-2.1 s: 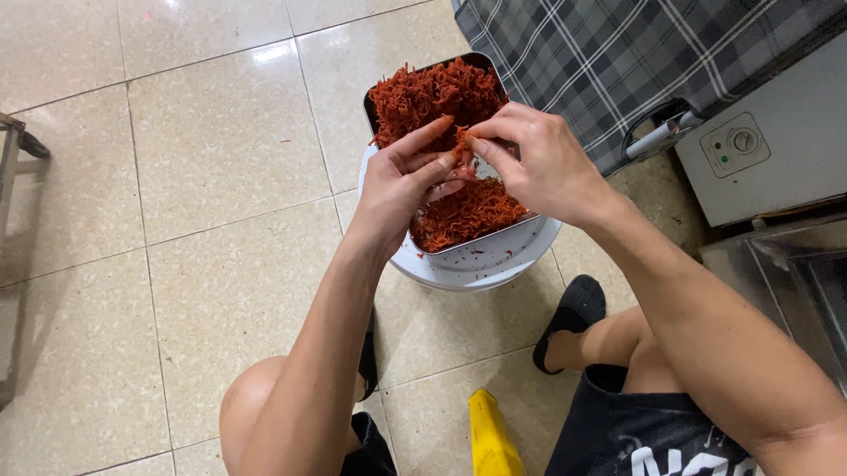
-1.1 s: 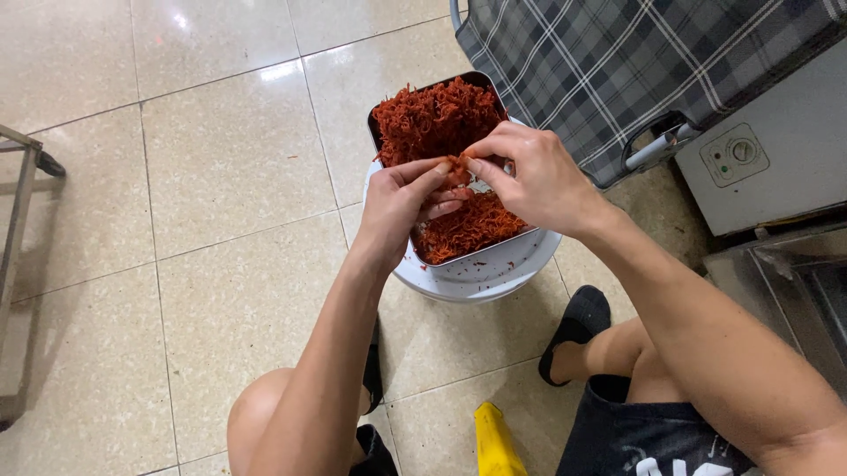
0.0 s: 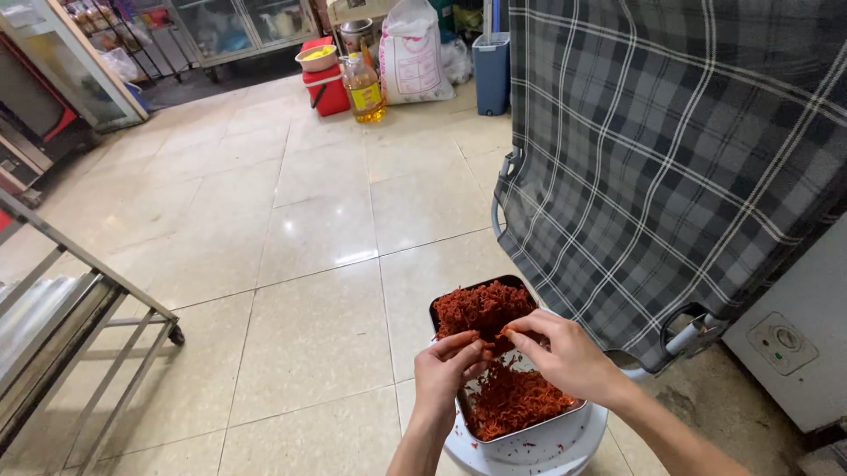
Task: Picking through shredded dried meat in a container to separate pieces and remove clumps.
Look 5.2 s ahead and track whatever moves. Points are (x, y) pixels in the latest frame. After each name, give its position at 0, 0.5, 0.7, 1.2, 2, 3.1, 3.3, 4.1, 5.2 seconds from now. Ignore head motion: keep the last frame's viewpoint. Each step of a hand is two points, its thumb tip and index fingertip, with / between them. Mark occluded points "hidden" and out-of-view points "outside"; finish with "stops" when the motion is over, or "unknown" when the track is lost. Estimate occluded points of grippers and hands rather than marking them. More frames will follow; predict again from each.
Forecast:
left hand: (475, 344)/(476, 334) (489, 354)/(486, 338) (492, 349)/(486, 326) (491, 339)/(484, 311) (485, 340)/(478, 309) (472, 336)/(466, 310) (478, 336)/(489, 322) (477, 334)/(477, 328) (487, 331)/(493, 324)
right hand: (513, 337)/(509, 333) (507, 360)/(504, 351) (514, 350)/(509, 344) (509, 343)/(503, 337) (521, 321)/(519, 318) (519, 322)/(516, 315) (512, 330)/(508, 323) (516, 318)/(512, 311) (504, 337)/(502, 333)

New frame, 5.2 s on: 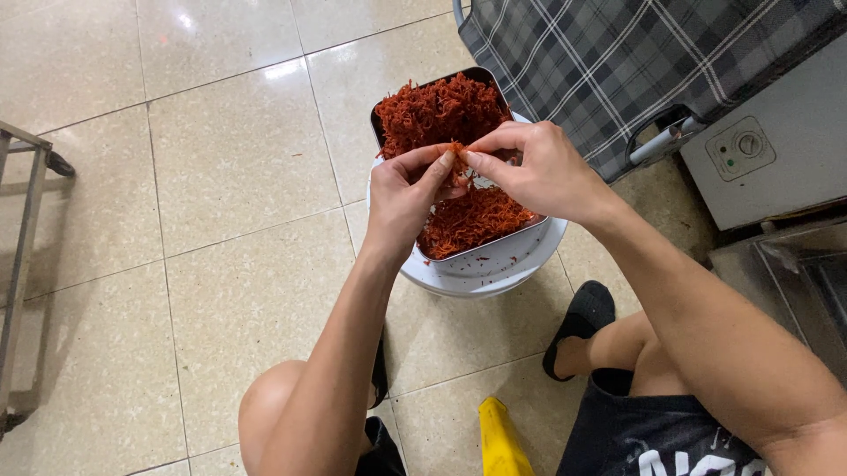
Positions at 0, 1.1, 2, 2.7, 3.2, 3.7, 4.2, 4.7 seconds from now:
right hand: (471, 161)/(468, 157) (472, 157)/(468, 146) (476, 161)/(473, 154) (479, 145)/(477, 137) (492, 132)/(486, 125) (476, 162)/(474, 150) (476, 162)/(472, 158) (474, 167)/(473, 160)

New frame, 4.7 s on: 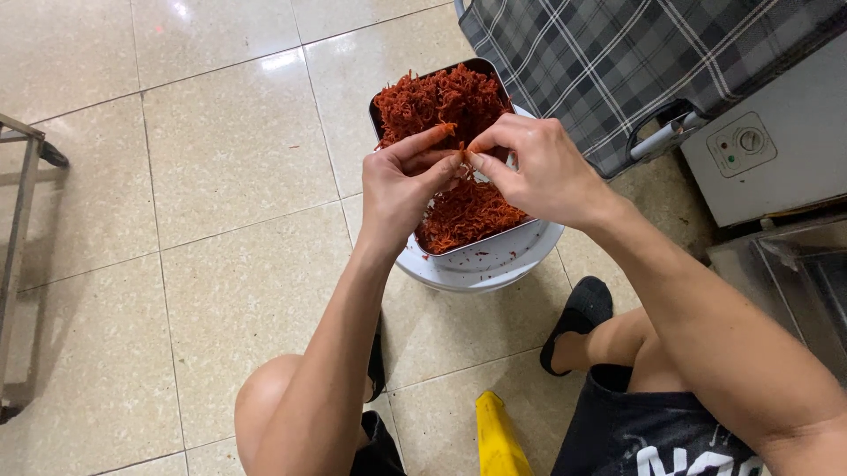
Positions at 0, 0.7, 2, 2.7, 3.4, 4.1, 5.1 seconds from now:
left hand: (454, 157)/(448, 128) (405, 120)/(446, 132) (442, 158)/(440, 131) stops
right hand: (476, 160)/(475, 153) (460, 170)/(458, 158) (492, 132)/(488, 126) (498, 127)/(492, 121) (497, 130)/(489, 118) (481, 146)/(475, 134) (498, 124)/(495, 115)

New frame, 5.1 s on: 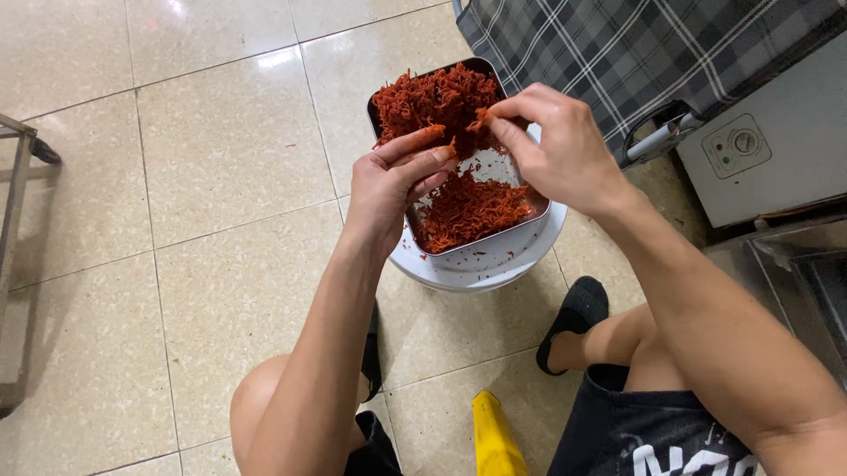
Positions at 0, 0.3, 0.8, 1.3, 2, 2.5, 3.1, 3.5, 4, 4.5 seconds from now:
small clump of red shredded meat: (453, 149) (447, 150) (442, 173) (421, 159) (464, 145) (482, 143) (482, 144) (485, 144) (479, 149) (489, 143)
left hand: (441, 152)/(439, 130) (437, 154)/(442, 141) (420, 138)/(452, 149) (401, 156)/(420, 147) (447, 150)/(444, 129) (468, 152)/(461, 123) (467, 152)/(463, 128) (473, 154)/(472, 129) (468, 154)/(467, 129) (475, 160)/(478, 153)
right hand: (496, 124)/(492, 115) (480, 151)/(493, 145) (452, 188)/(447, 174) (435, 177)/(428, 169) (509, 111)/(502, 108) (514, 120)/(506, 121) (510, 118)/(509, 119) (494, 137)/(497, 138) (526, 99)/(526, 99) (511, 115)/(507, 118)

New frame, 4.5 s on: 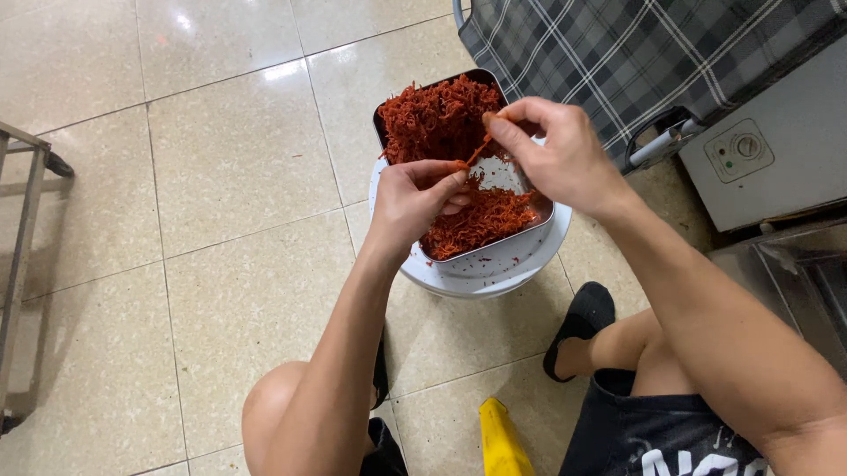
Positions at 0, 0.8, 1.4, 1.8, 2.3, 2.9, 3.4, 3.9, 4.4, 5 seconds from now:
left hand: (461, 173)/(464, 166) (463, 221)/(453, 215) (446, 198)/(451, 185) (438, 194)/(439, 188) (437, 198)/(440, 189) (465, 208)/(460, 201) (452, 180)/(452, 177) (455, 174)/(460, 178) (449, 161)/(454, 164) (452, 160)/(453, 155)
right hand: (493, 129)/(490, 132) (482, 180)/(484, 170) (485, 161)/(480, 159) (466, 187)/(467, 172) (473, 217)/(460, 207) (509, 177)/(508, 180) (467, 165)/(459, 148) (463, 162)/(454, 144) (463, 159)/(457, 144) (466, 163)/(465, 155)

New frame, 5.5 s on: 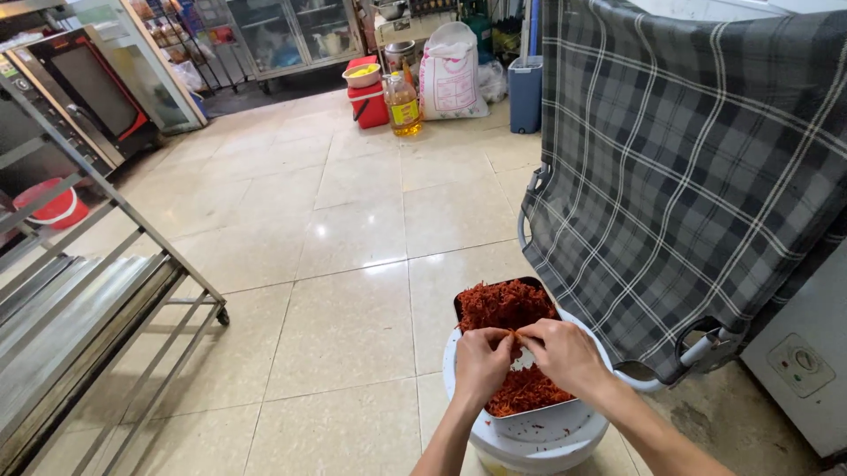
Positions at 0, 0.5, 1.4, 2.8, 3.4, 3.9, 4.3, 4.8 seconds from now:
large heap of red shredded dried meat: (504, 305) (504, 305) (504, 305) (490, 298) (491, 300) (488, 299) (497, 304) (489, 285)
left hand: (510, 335)/(511, 332) (504, 327)/(504, 323) (497, 329)/(500, 326) (508, 360)/(498, 365) (494, 346)/(490, 350) (484, 327)/(478, 325) (477, 324)/(464, 289) (478, 300)/(491, 308)
right hand: (524, 339)/(521, 333) (526, 331)/(519, 323) (542, 309)/(540, 304) (463, 310)/(472, 271) (462, 315)/(469, 279) (480, 290)/(489, 274) (504, 296)/(506, 280) (519, 312)/(513, 292)

